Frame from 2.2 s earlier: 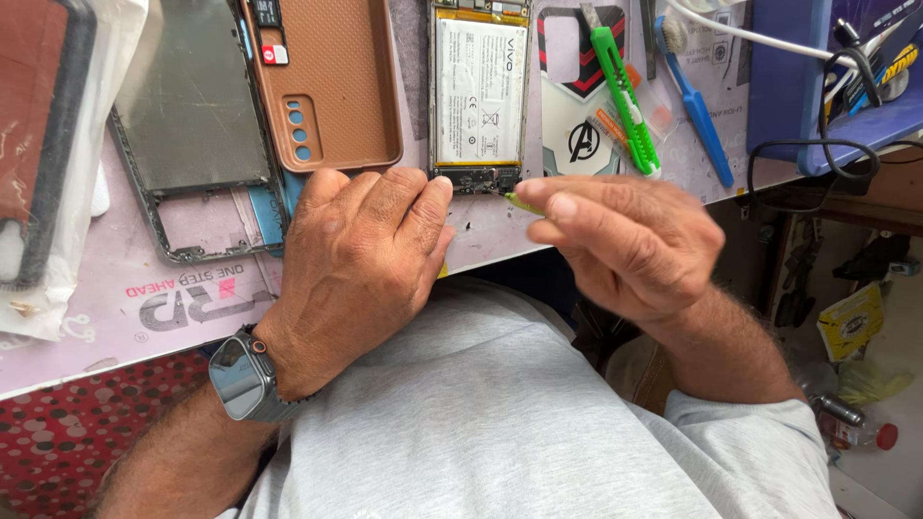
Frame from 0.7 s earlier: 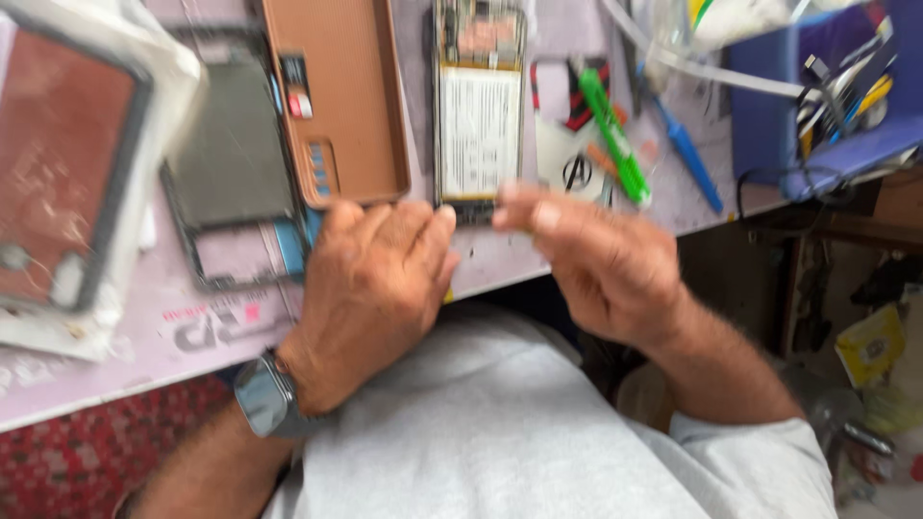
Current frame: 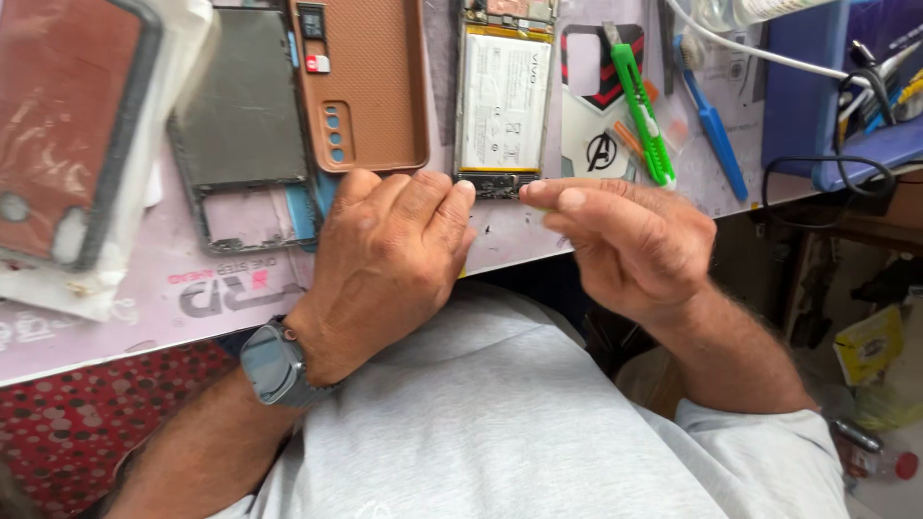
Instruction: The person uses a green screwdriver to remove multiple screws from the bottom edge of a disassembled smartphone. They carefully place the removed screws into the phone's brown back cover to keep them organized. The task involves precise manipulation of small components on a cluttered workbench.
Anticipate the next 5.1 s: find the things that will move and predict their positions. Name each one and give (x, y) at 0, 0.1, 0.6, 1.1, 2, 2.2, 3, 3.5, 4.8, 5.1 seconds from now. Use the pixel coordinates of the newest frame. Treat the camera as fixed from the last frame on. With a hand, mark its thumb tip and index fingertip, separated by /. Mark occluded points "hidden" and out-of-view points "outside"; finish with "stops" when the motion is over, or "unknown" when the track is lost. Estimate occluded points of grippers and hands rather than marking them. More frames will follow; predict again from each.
green precision screwdriver: (548, 212) (576, 209) (574, 205) (577, 205) (577, 202) (576, 200) (511, 203) (524, 208) (527, 205) (518, 198)
right hand: (550, 215)/(575, 193) (550, 212)/(569, 167) (554, 213)/(581, 160) (554, 212)/(583, 161) (557, 210)/(593, 159) (554, 208)/(587, 152) (546, 225)/(548, 206) (518, 255)/(526, 225) (529, 237)/(541, 226) (550, 216)/(550, 206)

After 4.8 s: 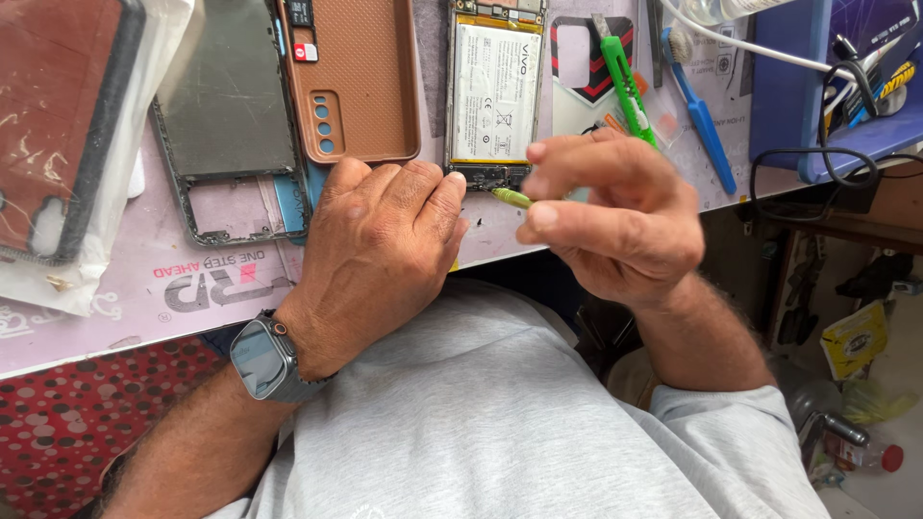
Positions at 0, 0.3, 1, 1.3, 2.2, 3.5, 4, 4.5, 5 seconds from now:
green precision screwdriver: (522, 202) (513, 195) (507, 195) (527, 209) (532, 206) (557, 191) (538, 190) (515, 187) (520, 196)
opened smartphone with exposed Vivo battery: (495, 82) (497, 84) (499, 85) (500, 84) (504, 86) (500, 86) (515, 89) (495, 91) (495, 87)
left hand: (466, 220)/(461, 179) (466, 220)/(461, 179) (467, 219)/(462, 181) (468, 221)/(461, 182) (468, 219)/(464, 182) (471, 213)/(470, 172) (417, 229)/(429, 220) (431, 247)/(431, 239) (428, 242)/(430, 241)
right hand: (524, 235)/(537, 223) (545, 214)/(546, 203) (544, 222)/(543, 207) (537, 238)/(535, 232) (532, 220)/(545, 210) (572, 203)/(602, 161) (534, 197)/(584, 154) (514, 196)/(567, 137) (495, 220)/(486, 200)

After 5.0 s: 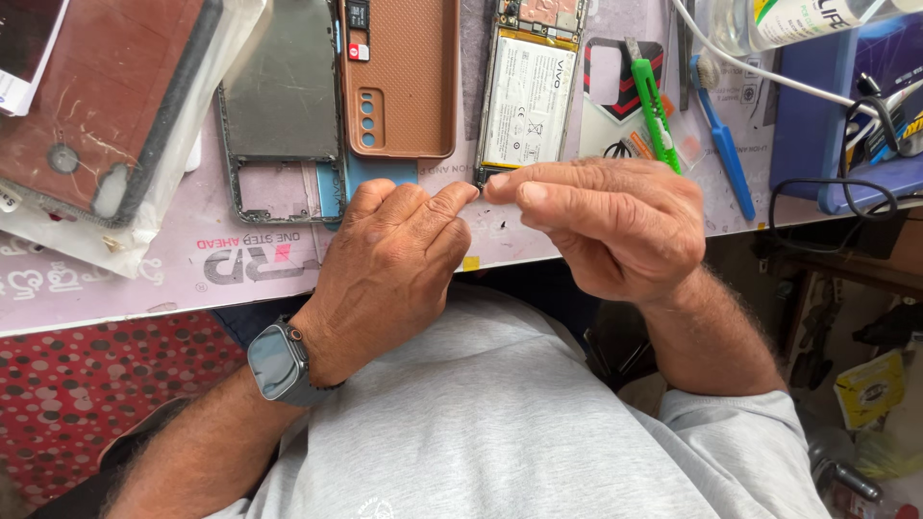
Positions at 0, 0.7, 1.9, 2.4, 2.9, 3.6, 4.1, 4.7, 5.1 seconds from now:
green precision screwdriver: (548, 192) (556, 204) (496, 195) (496, 187) (505, 181) (509, 185) (519, 184) (523, 178) (526, 174)
opened smartphone with exposed Vivo battery: (531, 89) (559, 86) (514, 99) (508, 85) stops
left hand: (453, 236)/(455, 235) (434, 84)/(448, 74) (475, 198)/(457, 195) (460, 192)/(463, 196) (463, 191)/(463, 191) (460, 194)/(463, 186) (457, 189)/(461, 187) (455, 189)/(464, 171) (471, 193)/(466, 164)
right hand: (523, 213)/(518, 189) (534, 217)/(580, 181) (523, 220)/(560, 210) (558, 204)/(542, 179) (520, 184)/(571, 187) (520, 198)/(573, 196) (568, 207)/(575, 186) (511, 195)/(482, 174) (571, 178)/(574, 181)

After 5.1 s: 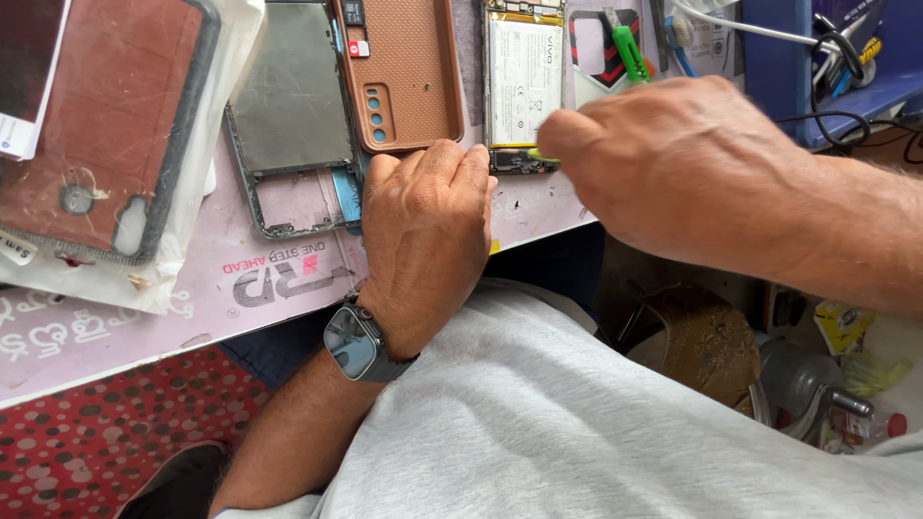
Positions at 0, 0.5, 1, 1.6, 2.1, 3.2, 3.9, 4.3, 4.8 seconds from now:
right hand: (580, 151)/(581, 154) (559, 172)/(576, 163) (555, 173)/(572, 162) (554, 173)/(577, 169) (578, 168)/(565, 148) (563, 167)/(582, 163) (580, 181)/(583, 165) (560, 163)/(573, 146) (577, 172)/(577, 163)

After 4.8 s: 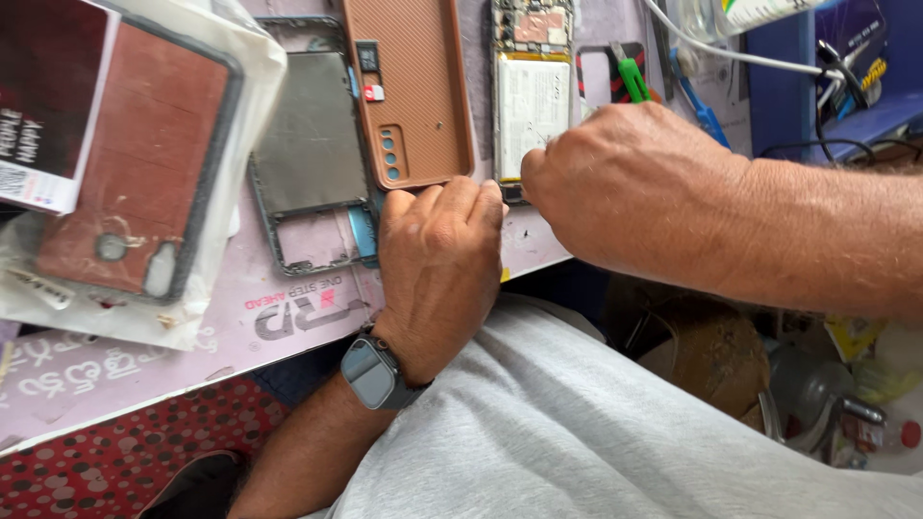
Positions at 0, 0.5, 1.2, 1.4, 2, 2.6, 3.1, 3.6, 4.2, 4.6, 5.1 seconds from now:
green precision screwdriver: hidden hidden hidden hidden hidden (579, 193) (589, 211) (554, 206) (576, 187) (582, 187) (587, 183)
left hand: (490, 206)/(494, 193) (482, 214)/(490, 208) (497, 200)/(489, 188) (498, 201)/(490, 185) (502, 201)/(492, 183) (500, 176)/(505, 174) (522, 161)/(521, 145) (512, 155)/(535, 133) (512, 164)/(507, 169) (524, 188)/(522, 176) (507, 182)/(520, 189)
right hand: (577, 201)/(577, 191) (559, 192)/(548, 184) (572, 199)/(576, 185) (544, 190)/(534, 156) (552, 189)/(537, 172) (572, 210)/(590, 186) (590, 222)/(598, 208) (574, 213)/(570, 199) (590, 195)/(598, 180) (592, 195)/(594, 176) (597, 189)/(591, 177)

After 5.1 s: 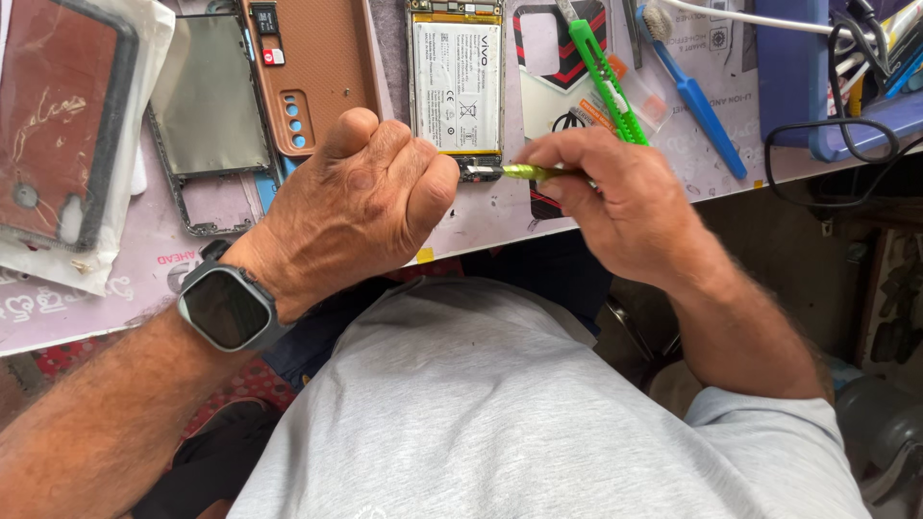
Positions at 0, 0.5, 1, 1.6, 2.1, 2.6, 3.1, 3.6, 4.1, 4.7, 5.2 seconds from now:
green precision screwdriver: (534, 172) (511, 160) (525, 206) (471, 163) (468, 151) (464, 153) (398, 190) (385, 192) (407, 189) (448, 168) (493, 137)
left hand: (431, 166)/(435, 174) (405, 158)/(419, 159) (409, 205)/(398, 198) (417, 191)/(400, 184) (414, 190)/(398, 180) (414, 192)/(398, 182) (415, 191)/(399, 182) (419, 195)/(400, 186) (418, 194)/(399, 184) (421, 201)/(402, 176) (401, 193)/(399, 152)
right hand: (547, 180)/(537, 165) (520, 177)/(515, 159) (483, 246)/(477, 197) (458, 180)/(498, 118) (456, 169)/(493, 111) (455, 172)/(487, 113) (410, 217)/(406, 185) (412, 217)/(399, 198) (420, 222)/(413, 190) (473, 177)/(471, 126) (505, 125)/(520, 79)

